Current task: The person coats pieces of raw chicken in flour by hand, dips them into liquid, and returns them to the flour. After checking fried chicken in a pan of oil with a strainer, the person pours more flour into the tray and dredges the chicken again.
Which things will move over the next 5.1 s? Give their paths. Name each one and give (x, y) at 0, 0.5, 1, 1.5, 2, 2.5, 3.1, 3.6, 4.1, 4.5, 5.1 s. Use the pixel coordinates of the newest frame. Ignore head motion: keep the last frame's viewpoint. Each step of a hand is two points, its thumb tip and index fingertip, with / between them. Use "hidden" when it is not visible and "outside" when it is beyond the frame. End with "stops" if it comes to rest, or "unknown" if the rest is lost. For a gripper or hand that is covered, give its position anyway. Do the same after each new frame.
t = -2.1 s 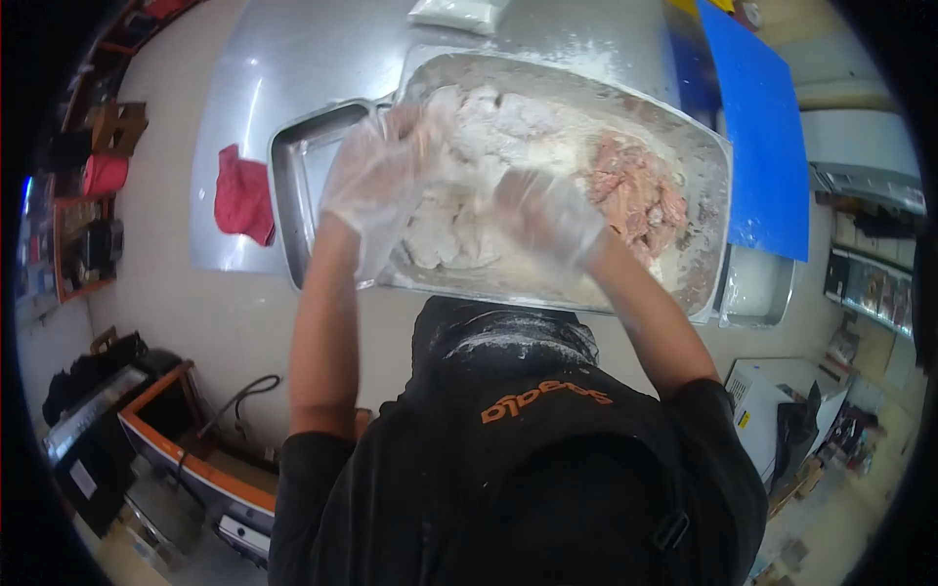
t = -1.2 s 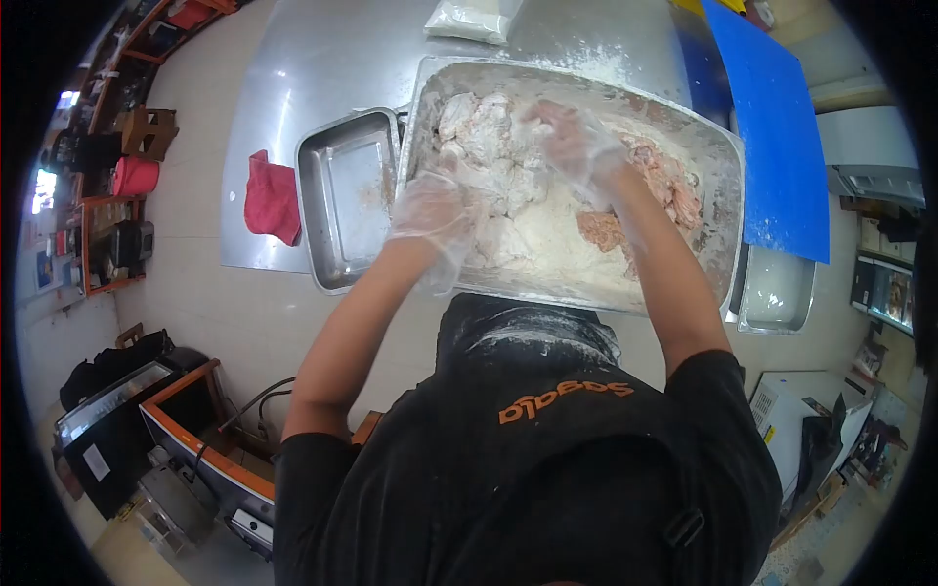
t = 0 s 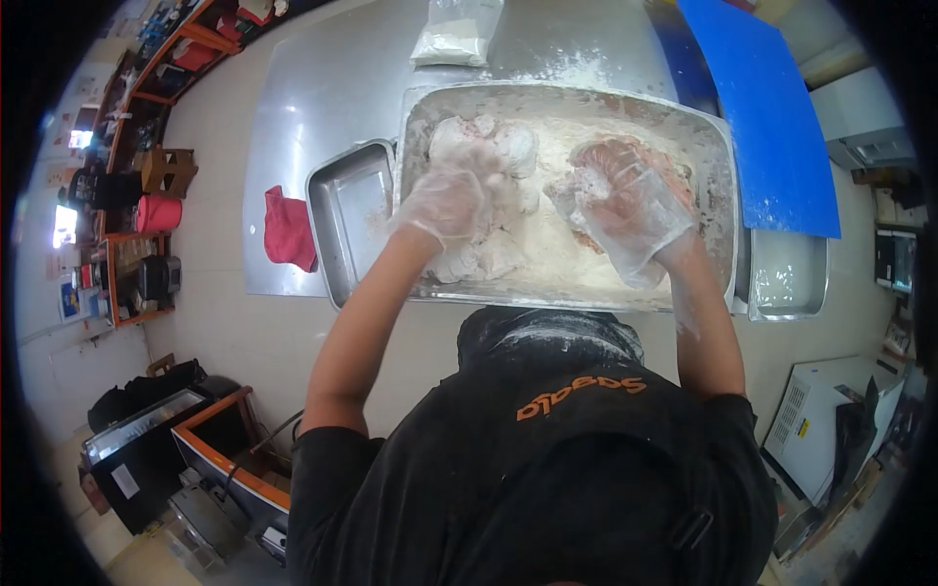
handful of floured chicken pieces: (589, 186) (609, 217) (626, 230) (587, 228) (578, 227) (577, 237) (549, 154) (836, 246) (812, 268) (800, 257) (791, 255)
handful of floured chicken pieces: (476, 198) (441, 173) (475, 210) (468, 236) (469, 227) (483, 197) (503, 155) (804, 221) (798, 266) (778, 253) (788, 252)
left hand: (476, 186)/(487, 167) (464, 170)/(465, 158) (475, 223)/(471, 211) (462, 236)/(457, 229) (453, 248)/(452, 230) (464, 220)/(465, 208) (517, 162)/(509, 158) (805, 238)/(804, 215) (799, 274)/(798, 270) (776, 261)/(773, 248) (785, 259)/(781, 246)
right hand: (601, 198)/(591, 158) (627, 255)/(618, 201) (630, 246)/(618, 205) (585, 244)/(582, 223) (571, 258)/(580, 234) (568, 249)/(573, 231) (524, 169)/(527, 154) (836, 258)/(833, 243) (811, 277)/(810, 262) (803, 266)/(800, 249) (791, 260)/(790, 255)

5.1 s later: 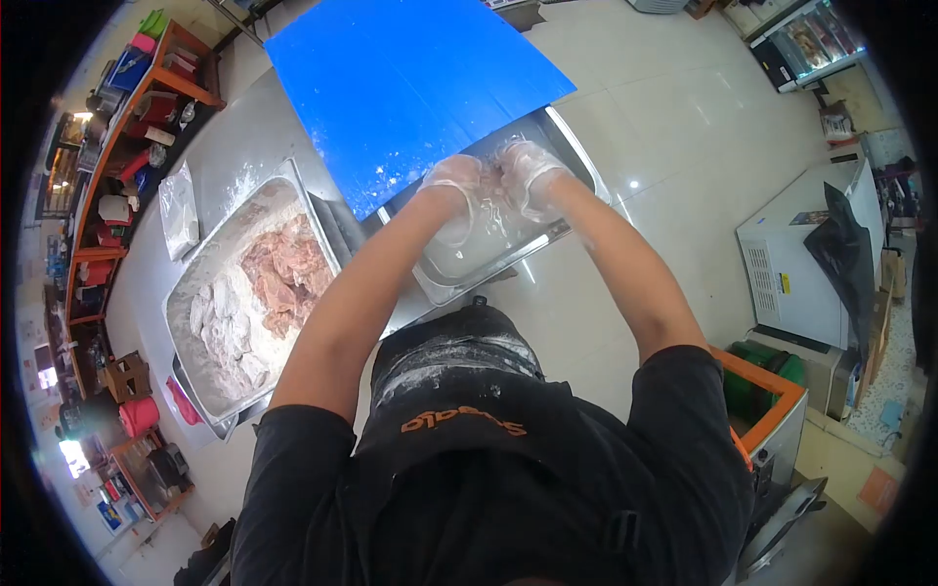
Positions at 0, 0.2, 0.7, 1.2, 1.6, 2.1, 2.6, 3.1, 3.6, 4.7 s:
handful of floured chicken pieces: (503, 173) (508, 178) (509, 159) (239, 265) (252, 314) hidden hidden hidden hidden hidden
handful of floured chicken pieces: (481, 179) (482, 185) (476, 157) (230, 270) (213, 346) hidden hidden hidden hidden hidden
left hand: (480, 191)/(474, 179) (489, 198)/(482, 191) (486, 170)/(477, 169) (236, 296)/(236, 269) (194, 331)/(193, 313) (201, 371)/(200, 366) (217, 314)/(213, 312) (195, 307)/(198, 302) (161, 321)/(167, 315) (214, 362)/(218, 360)
right hand: (504, 179)/(502, 174) (517, 186)/(511, 174) (510, 137)/(507, 157) (249, 249)/(238, 215) (265, 308)/(250, 280) (223, 349)/(231, 329) (222, 341)/(224, 328) (215, 337)/(218, 332) (229, 335)/(223, 325) (223, 342)/(221, 331)

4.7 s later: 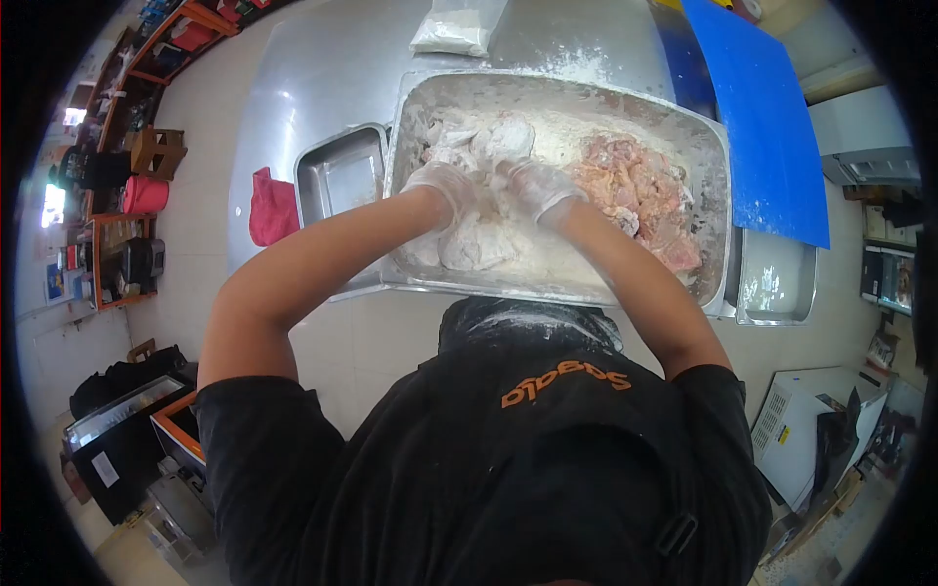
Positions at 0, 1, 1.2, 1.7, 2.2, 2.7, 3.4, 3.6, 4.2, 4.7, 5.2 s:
handful of floured chicken pieces: (501, 186) (506, 188) (512, 184) (518, 178) (511, 201) (500, 198) (512, 204) (511, 205) (534, 174) (520, 165) (640, 154)
handful of floured chicken pieces: (472, 198) (471, 201) (459, 196) (440, 181) (486, 192) (468, 185) (481, 208) (481, 210) (476, 160) (483, 155) (615, 144)
left hand: (452, 203)/(452, 203) (454, 211)/(450, 198) (444, 211)/(436, 190) (432, 185)/(414, 174) (480, 186)/(481, 177) (445, 194)/(444, 181) (474, 215)/(468, 201) (465, 216)/(468, 200) (452, 157)/(438, 146) (491, 161)/(477, 147) (622, 153)/(596, 110)
right hand: (506, 193)/(501, 176) (509, 195)/(501, 180) (516, 192)/(505, 174) (528, 185)/(516, 171) (513, 208)/(514, 189) (509, 214)/(507, 203) (519, 209)/(515, 202) (519, 211)/(516, 202) (549, 168)/(538, 164) (526, 176)/(525, 158) (659, 140)/(653, 130)

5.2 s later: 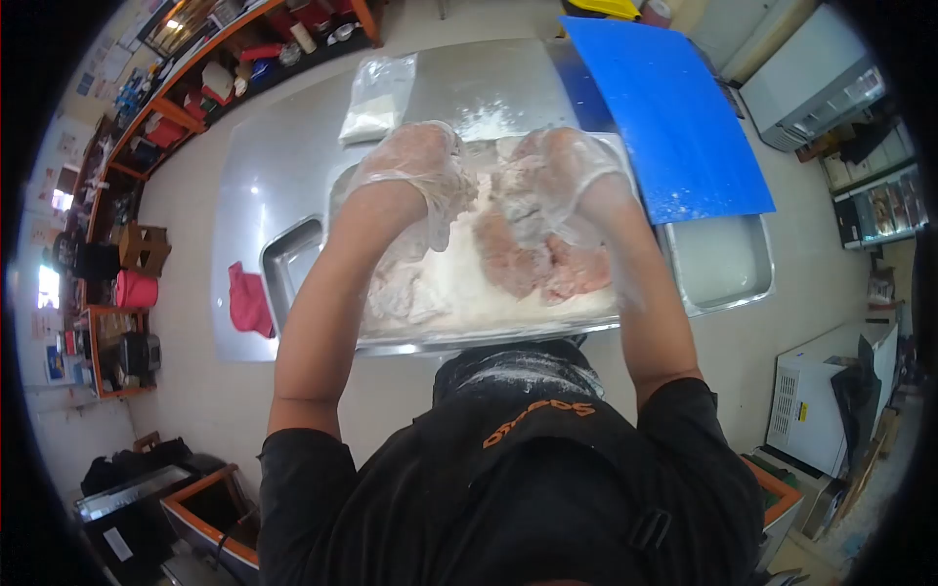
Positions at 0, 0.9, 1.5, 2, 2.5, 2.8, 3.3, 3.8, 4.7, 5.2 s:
handful of floured chicken pieces: (516, 188) (703, 249) (699, 246) (700, 247) (711, 248) (730, 243) (750, 245) (747, 208) (614, 227) (575, 253)
handful of floured chicken pieces: (459, 188) (742, 241) (726, 241) (716, 245) (735, 247) (763, 240) (781, 240) (782, 221) (566, 242) (518, 255)
left hand: (463, 193)/(440, 165) (737, 258)/(724, 239) (720, 247)/(713, 241) (700, 243)/(694, 239) (730, 249)/(718, 243) (755, 242)/(744, 233) (772, 240)/(758, 231) (756, 221)/(750, 221) (594, 248)/(579, 199) (584, 153)/(533, 94)
right hand: (528, 170)/(523, 162) (736, 242)/(729, 237) (737, 259)/(730, 245) (739, 249)/(729, 238) (746, 261)/(740, 242) (765, 257)/(764, 228) (769, 255)/(777, 224) (772, 231)/(784, 201) (602, 237)/(591, 186) (586, 209)/(599, 214)

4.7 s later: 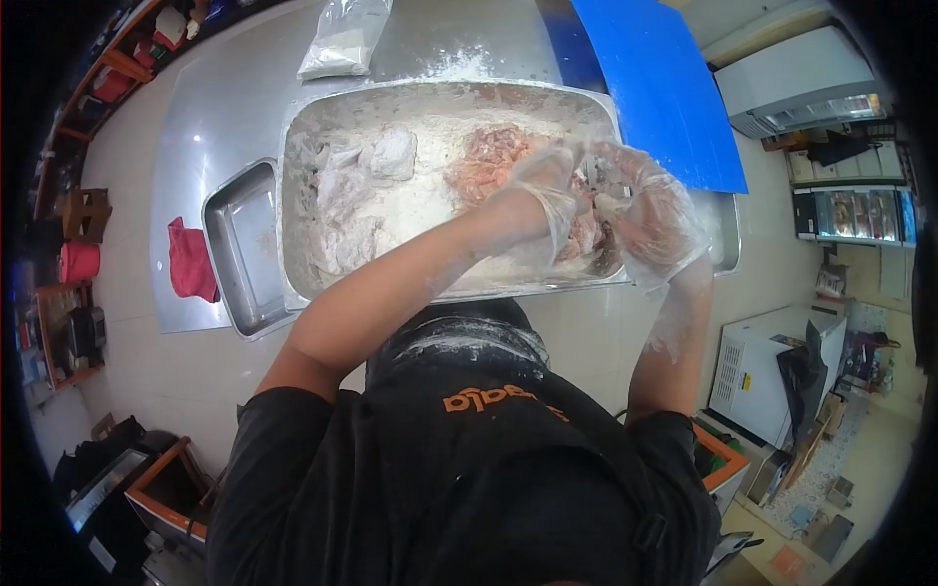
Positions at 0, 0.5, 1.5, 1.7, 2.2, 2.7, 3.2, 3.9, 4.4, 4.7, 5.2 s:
handful of floured chicken pieces: (604, 190) (558, 212) (558, 212) (558, 212) (558, 212) (558, 212) (558, 212) (558, 212) (558, 212) (558, 212) hidden
handful of floured chicken pieces: (579, 205) (522, 213) hidden hidden hidden hidden hidden hidden hidden hidden hidden
handful of floured chicken pieces: hidden hidden (386, 253) (386, 245) (393, 254) (390, 255) (374, 253) (385, 247) (382, 244) (395, 218) (415, 223)
handful of floured chicken pieces: hidden hidden hidden hidden hidden hidden (336, 186) (350, 198) (349, 202) (338, 208) (337, 223)
left hand: (599, 213)/(580, 158) (597, 112)/(550, 40) (339, 246)/(335, 239) (341, 252)/(336, 241) (351, 269)/(345, 262) (348, 258)/(345, 254) (357, 183)/(347, 180) (349, 209)/(334, 198) (344, 220)/(337, 210) (347, 213)/(334, 197) (342, 224)/(331, 226)
right hand: (610, 203)/(606, 148) (607, 173)/(612, 179) (384, 252)/(390, 240) (393, 245)/(395, 236) (362, 238)/(365, 233) (375, 246)/(370, 238) (370, 248)/(364, 237) (402, 257)/(386, 243) (392, 241)/(386, 229) (402, 225)/(391, 210) (416, 224)/(405, 218)

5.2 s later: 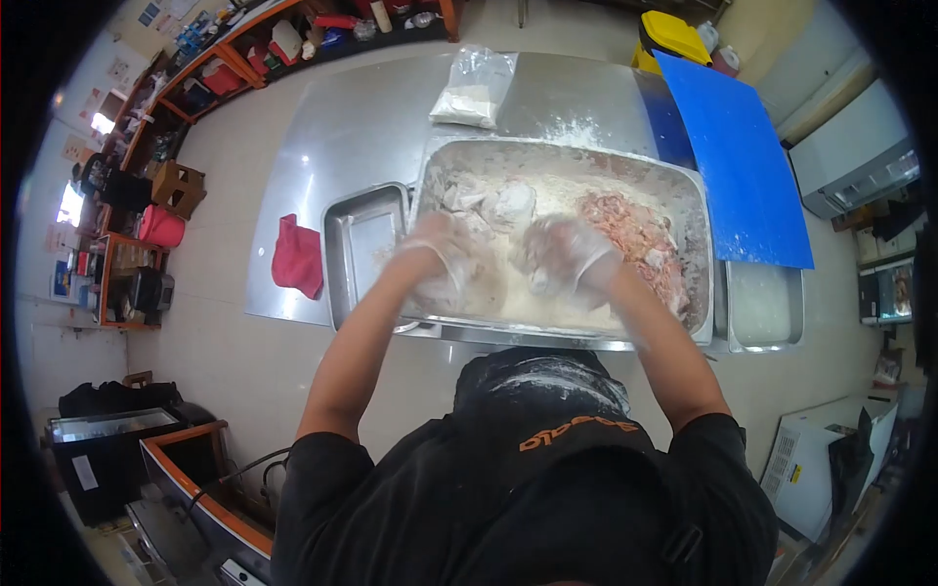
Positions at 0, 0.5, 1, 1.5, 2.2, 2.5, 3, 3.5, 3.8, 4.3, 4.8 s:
handful of floured chicken pieces: (538, 261) (556, 221) (798, 257) (790, 305) (773, 296) (774, 295) (785, 304) (774, 308) (775, 308) (783, 305) (814, 297)
handful of floured chicken pieces: (466, 249) (520, 217) (792, 251) (773, 299) (750, 295) (754, 297) (761, 293) (747, 290) (734, 299) (747, 300) (804, 292)
left hand: (472, 250)/(459, 251) (520, 218)/(510, 207) (797, 253)/(786, 240) (778, 305)/(771, 286) (753, 292)/(745, 287) (758, 297)/(755, 289) (759, 294)/(756, 287) (744, 286)/(742, 280) (740, 284)/(737, 279) (752, 293)/(747, 288) (804, 281)/(801, 270)
right hand: (539, 262)/(530, 255) (559, 228)/(561, 213) (799, 268)/(797, 250) (789, 314)/(789, 296) (780, 308)/(774, 296) (774, 305)/(773, 295) (790, 301)/(786, 290) (781, 307)/(781, 294) (780, 304)/(776, 300) (789, 305)/(785, 299) (813, 307)/(814, 292)

